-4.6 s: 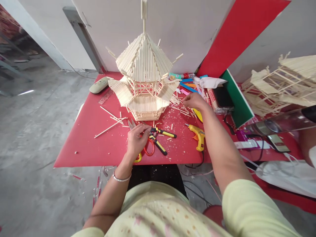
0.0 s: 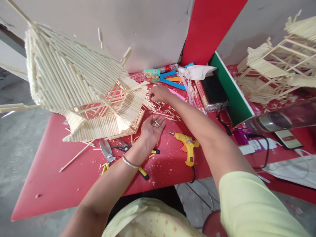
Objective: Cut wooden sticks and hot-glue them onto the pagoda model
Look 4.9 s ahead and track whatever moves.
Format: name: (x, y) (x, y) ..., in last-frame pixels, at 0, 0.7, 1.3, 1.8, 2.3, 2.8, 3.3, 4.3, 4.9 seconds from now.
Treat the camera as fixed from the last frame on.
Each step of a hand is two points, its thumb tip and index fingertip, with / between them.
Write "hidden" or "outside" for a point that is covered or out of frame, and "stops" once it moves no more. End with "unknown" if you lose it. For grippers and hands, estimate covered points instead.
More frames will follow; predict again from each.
right hand: (153, 99)/(149, 99) (155, 99)/(156, 101) (159, 105)/(157, 105) (183, 113)/(182, 109) unknown

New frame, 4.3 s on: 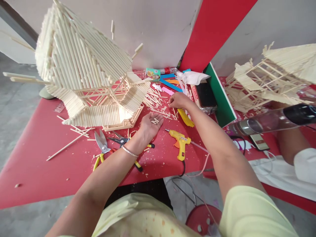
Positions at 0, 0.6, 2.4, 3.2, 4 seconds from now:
handful of short wooden stick pieces: (155, 120) (155, 123) (102, 165) (63, 162) (63, 162)
left hand: (153, 115)/(155, 113) (152, 116)/(156, 114) (99, 151)/(104, 147) (44, 153)/(59, 145) unknown
right hand: (171, 106)/(169, 105) (177, 110)/(180, 107) (172, 117)/(171, 117) (91, 145)/(91, 144) (89, 151)/(91, 151)

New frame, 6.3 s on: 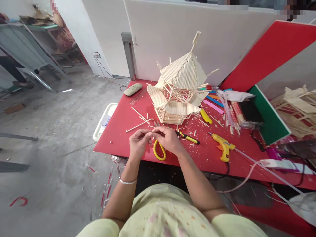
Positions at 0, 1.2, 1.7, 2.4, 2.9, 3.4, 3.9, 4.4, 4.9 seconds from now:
yellow hot glue gun: (224, 146) (223, 144) (211, 135) (209, 138) (207, 141) stops
left hand: (152, 133)/(150, 133) (141, 131)/(142, 132) (138, 131)/(139, 135) (139, 130)/(137, 136) (140, 131)/(140, 137) (143, 133)/(145, 134) (143, 133)/(147, 130) (149, 125)/(152, 125) (156, 129)/(157, 126)
right hand: (152, 133)/(150, 134) (219, 150)/(224, 154) (205, 143)/(212, 138) (209, 146)/(211, 145) (163, 149)/(162, 144) (162, 151)/(157, 145) (163, 151)/(158, 145) (162, 151)/(157, 145) (176, 146)/(174, 138)

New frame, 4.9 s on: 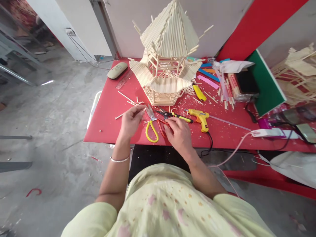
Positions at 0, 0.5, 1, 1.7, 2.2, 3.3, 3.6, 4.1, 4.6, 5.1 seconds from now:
scissors with yellow and red handles: (155, 124) (153, 125) (163, 123) (157, 133) (157, 134) (160, 133) (159, 133) (155, 136) stops
short wooden stick: (145, 109) (145, 120) (141, 118) (141, 123) (141, 123) (140, 121) (137, 119) (140, 123) stops
left hand: (144, 112)/(146, 109) (148, 121)/(149, 120) (143, 120)/(142, 119) (142, 123)/(145, 124) (143, 124)/(145, 125) (142, 123)/(141, 122) (136, 119)/(136, 120) (139, 119)/(139, 123) (139, 120)/(138, 125) (142, 121)/(140, 126)
right hand: (167, 126)/(165, 120) (156, 132)/(157, 124) (157, 133)/(162, 116) (150, 138)/(152, 124) (150, 138)/(153, 127) (153, 136)/(157, 126) (152, 137)/(156, 126) (147, 139)/(152, 127) (147, 139)/(151, 127) (149, 137)/(152, 128)

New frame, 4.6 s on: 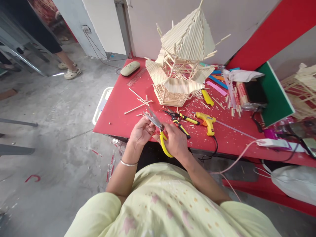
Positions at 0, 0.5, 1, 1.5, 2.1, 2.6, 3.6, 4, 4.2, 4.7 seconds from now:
scissors with yellow and red handles: (162, 133) (163, 133) (166, 133) (167, 123) stops
yellow hot glue gun: (207, 122) (207, 122) (207, 122) (207, 122) (208, 120) (252, 89) (188, 67) stops
short wooden stick: (151, 119) (151, 120) (152, 120) (155, 113) (158, 94) (161, 86) (159, 84) stops
left hand: (150, 116)/(148, 120) (152, 117)/(150, 122) (152, 120)/(152, 119) (157, 115)/(155, 113) (160, 99)/(159, 99) (161, 87)/(158, 94) (158, 85)/(158, 91) stops
right hand: (156, 135)/(160, 124) (157, 134)/(161, 126) (161, 132)/(166, 128) (190, 121)/(191, 115) (208, 130)/(209, 125) (233, 105)/(235, 103) (191, 82)/(196, 72) stops

